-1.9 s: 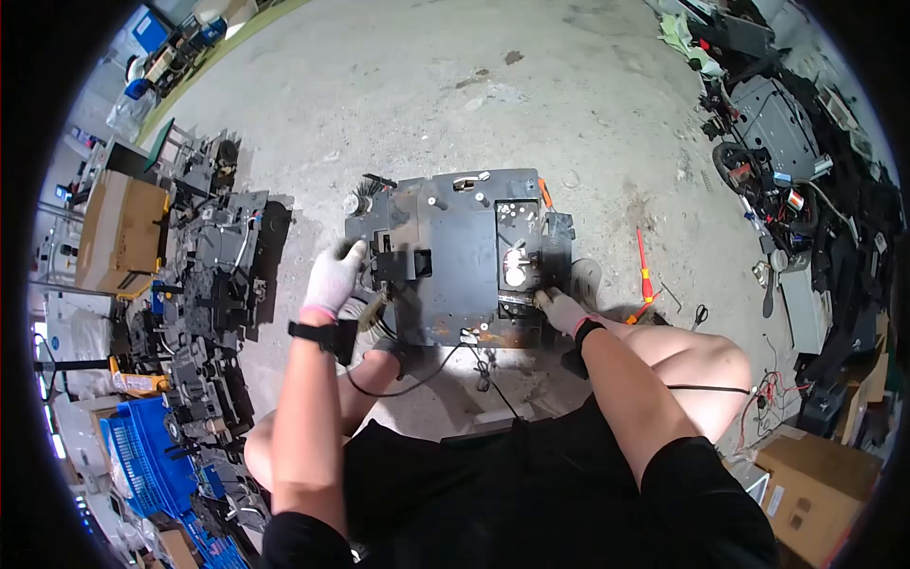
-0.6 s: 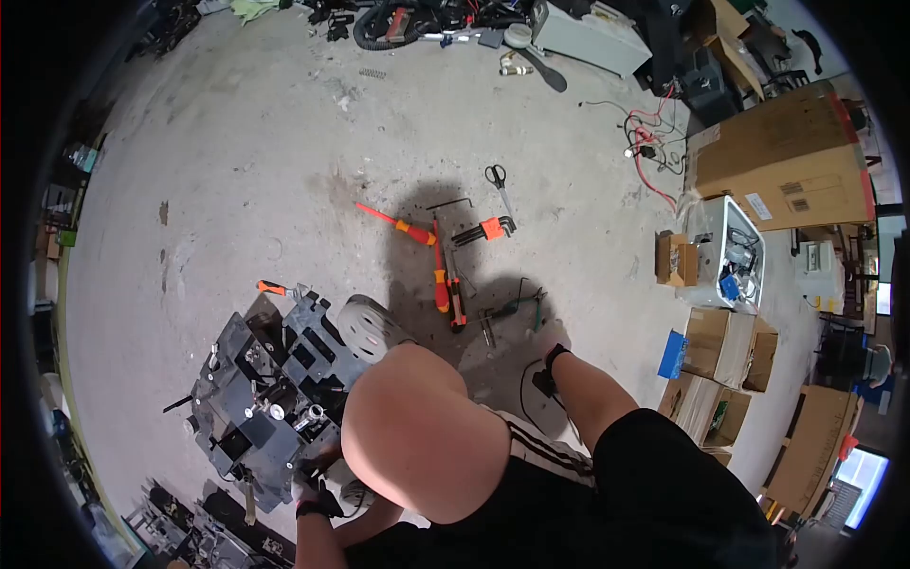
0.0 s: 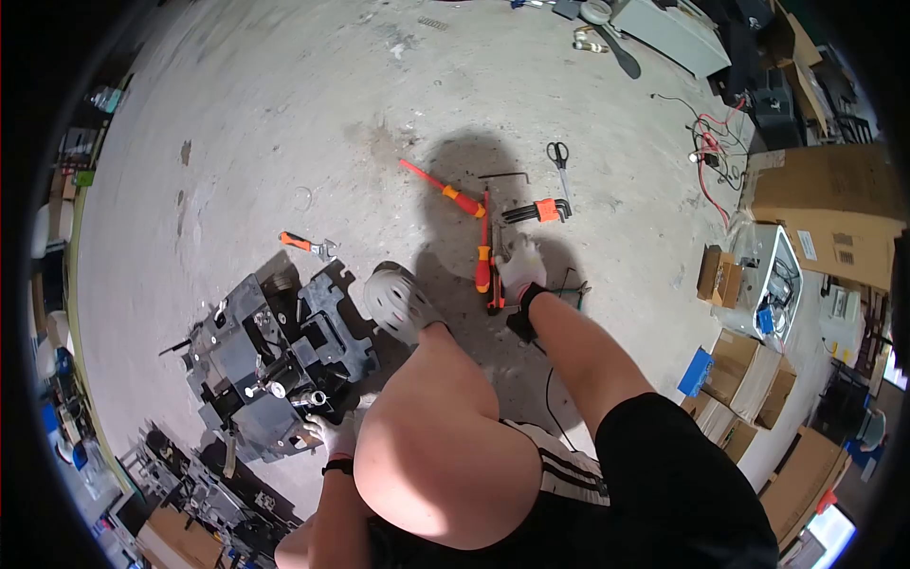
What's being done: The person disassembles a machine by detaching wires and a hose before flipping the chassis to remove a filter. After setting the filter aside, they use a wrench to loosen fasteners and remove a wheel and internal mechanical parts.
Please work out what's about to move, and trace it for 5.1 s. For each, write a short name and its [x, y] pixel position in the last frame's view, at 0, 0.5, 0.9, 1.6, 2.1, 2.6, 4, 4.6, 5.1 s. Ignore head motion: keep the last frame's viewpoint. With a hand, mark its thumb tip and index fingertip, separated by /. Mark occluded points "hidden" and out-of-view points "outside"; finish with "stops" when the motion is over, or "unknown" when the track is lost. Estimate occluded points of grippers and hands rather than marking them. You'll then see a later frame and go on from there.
dark gray wheeled machine chassis: [264, 363] [255, 363] [254, 358] [246, 369] [237, 400] [237, 414] [239, 412] [235, 419] [241, 414]
orange-handled adjustable wrench: [307, 245] [307, 245] [307, 245] [342, 240] [206, 386] [326, 451] [301, 401] [295, 386] [274, 392]
left hand: [349, 413]/[305, 417] [333, 424]/[296, 419] [334, 426]/[296, 419] [329, 428]/[291, 421] [316, 434]/[295, 428] [304, 418]/[315, 412] [299, 434]/[300, 424] [301, 447]/[307, 450] [308, 439]/[310, 435]
right hand: [496, 260]/[515, 243] [427, 247]/[421, 225] [337, 257]/[327, 242] [338, 254]/[346, 248] [209, 415]/[224, 406] [337, 454]/[315, 450] [295, 414]/[306, 400] [292, 394]/[295, 381] [284, 412]/[285, 399]

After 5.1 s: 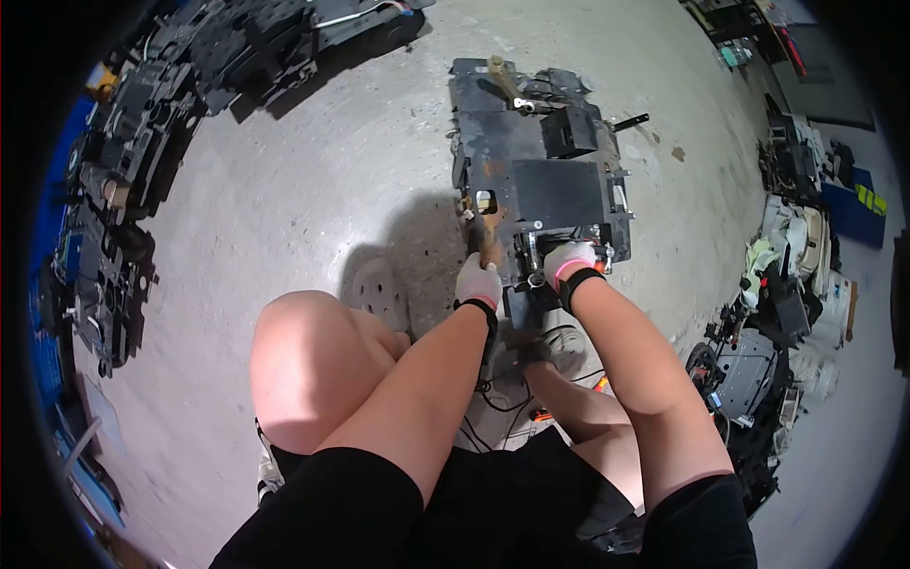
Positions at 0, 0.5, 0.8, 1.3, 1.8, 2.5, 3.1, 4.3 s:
orange-handled adjustable wrench: [570, 263] [563, 273] [562, 273] [564, 270] [545, 289] [560, 269] [542, 289] hidden
right hand: [552, 268]/[555, 266] [553, 284]/[554, 284] [550, 276]/[552, 278] [552, 275]/[554, 278] [545, 299]/[549, 287] [550, 271]/[552, 273] [539, 292]/[547, 293] [526, 260]/[535, 258]

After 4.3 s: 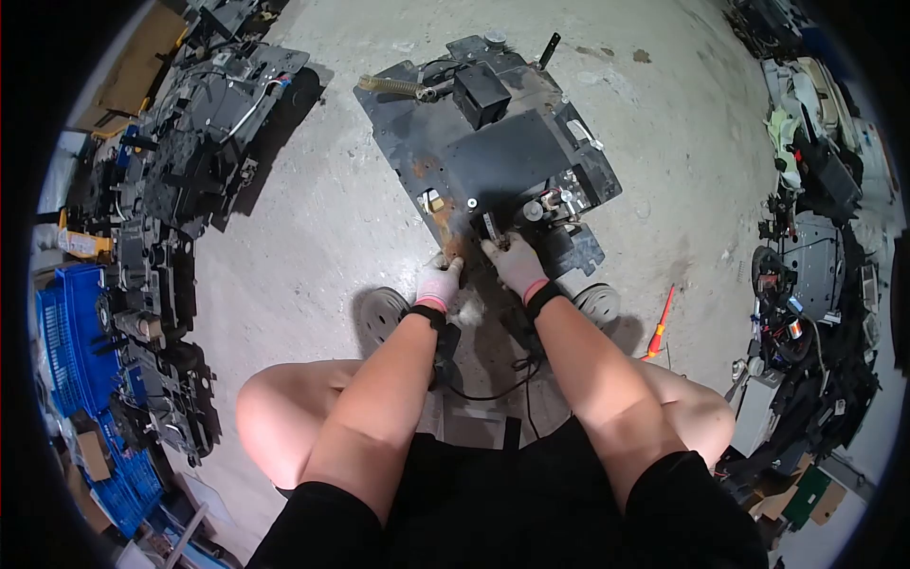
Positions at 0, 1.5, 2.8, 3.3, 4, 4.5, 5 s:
dark gray wheeled machine chassis: [495, 159] [504, 182] [524, 189] [507, 181] [495, 172] [533, 178] [550, 182]
left hand: [460, 259]/[457, 267] [494, 297]/[487, 309] [520, 258]/[515, 267] [488, 276]/[490, 251] [501, 241]/[486, 241] [503, 233]/[485, 241] [501, 219]/[484, 207]
right hand: [489, 242]/[505, 235] [523, 278]/[535, 267] [526, 277]/[521, 268] [488, 266]/[486, 261] [435, 284]/[435, 281] [528, 257]/[531, 265] [519, 266]/[527, 271]

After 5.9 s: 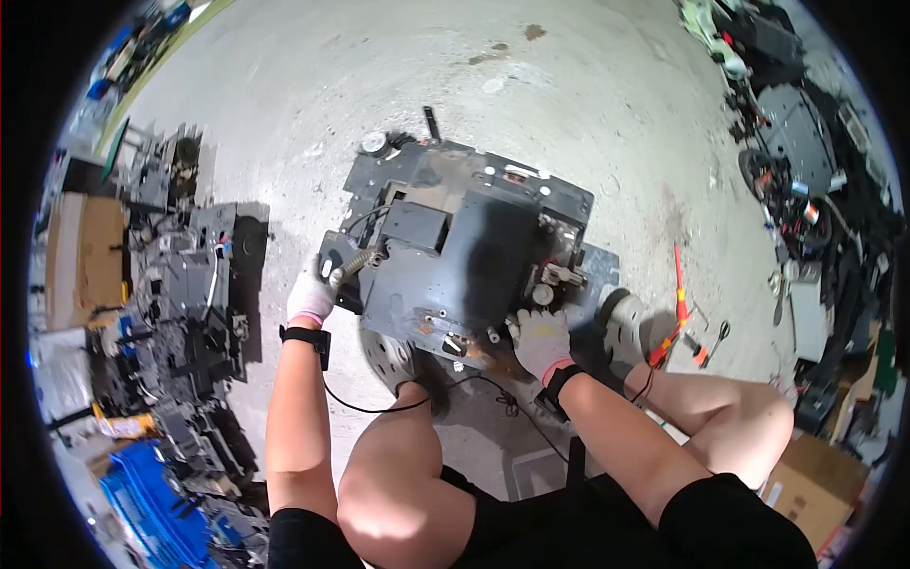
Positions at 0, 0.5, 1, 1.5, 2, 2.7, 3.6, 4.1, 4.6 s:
dark gray wheeled machine chassis: [469, 253] [441, 257] [434, 260] [462, 249] [462, 247] [468, 253] [466, 249] [455, 251] [454, 251]
tan corrugated hose: [353, 265] [355, 263] [339, 271] [350, 241] [353, 244] [375, 235] [350, 247] [326, 253] [346, 250]
left hand: [340, 269]/[318, 255] [346, 278]/[343, 272] [334, 285]/[328, 271] [348, 235]/[343, 233] [358, 239]/[361, 239] [389, 237]/[387, 238] [368, 239]/[370, 242] [341, 235]/[344, 244] [364, 239]/[364, 244]

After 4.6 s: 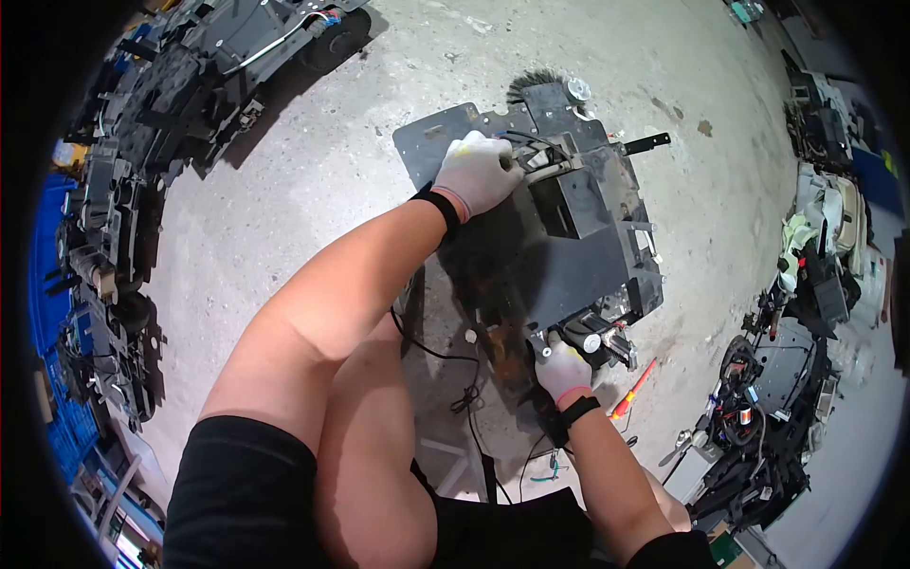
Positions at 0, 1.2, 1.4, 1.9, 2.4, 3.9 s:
dark gray wheeled machine chassis: [547, 239] [542, 237] [538, 247] [645, 249] [680, 220] [667, 191]
tan corrugated hose: [506, 162] [712, 132] stops
left hand: [515, 164]/[503, 166] [404, 129]/[411, 139] [394, 143]/[412, 157] [515, 77]/[522, 91] [645, 69]/[604, 50] [607, 151]/[597, 151]
right hand: [544, 352]/[551, 344] [523, 380]/[509, 373] [566, 395]/[548, 395] [693, 372]/[684, 385] [764, 310]/[762, 306] [729, 279]/[733, 268]

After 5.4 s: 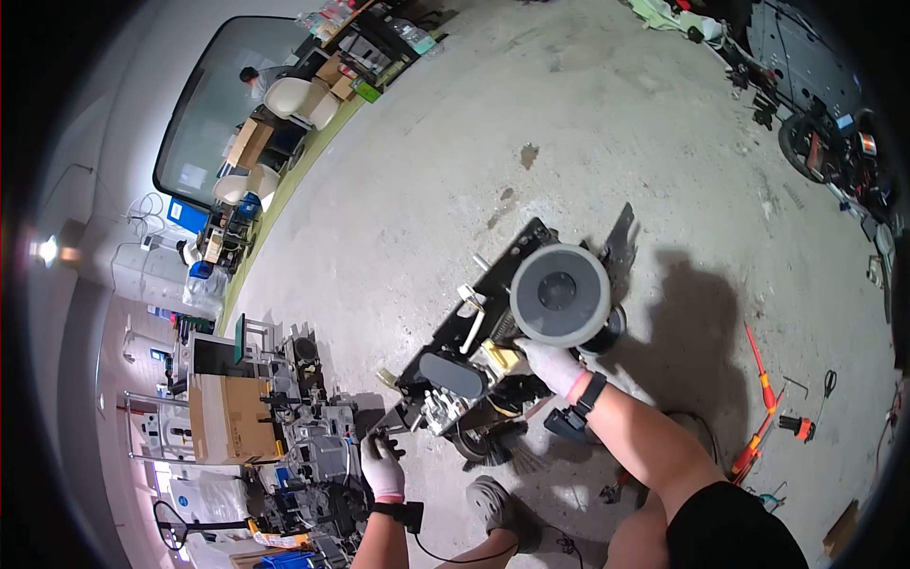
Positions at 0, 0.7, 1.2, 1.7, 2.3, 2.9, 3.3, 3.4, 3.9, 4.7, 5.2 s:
dark gray wheeled machine chassis: [498, 346] [487, 351] [475, 357] [487, 355] [491, 358] [482, 357] [482, 357] [489, 356] [486, 357] [511, 349] [512, 348]
tan corrugated hose: [390, 378] [390, 378] [390, 378] [400, 402] [395, 412] [401, 409] [400, 408] [399, 406] [404, 402] hidden hidden
left hand: [379, 438]/[381, 432] [394, 464]/[395, 458] [367, 452]/[363, 460] [407, 389]/[396, 400] [404, 420]/[393, 415] [405, 414]/[398, 409] [407, 418]/[393, 411] [409, 417]/[396, 410] [408, 416]/[402, 405] [416, 443]/[393, 420] [417, 443]/[392, 419]
right hand: [519, 347]/[519, 349] [519, 341]/[514, 335] [494, 325]/[491, 321] [501, 319]/[508, 310] [509, 318]/[518, 300] [496, 322]/[499, 323] [493, 333]/[498, 319] [498, 333]/[503, 319] [502, 326]/[502, 322] [581, 370]/[574, 372] [608, 381]/[606, 384]

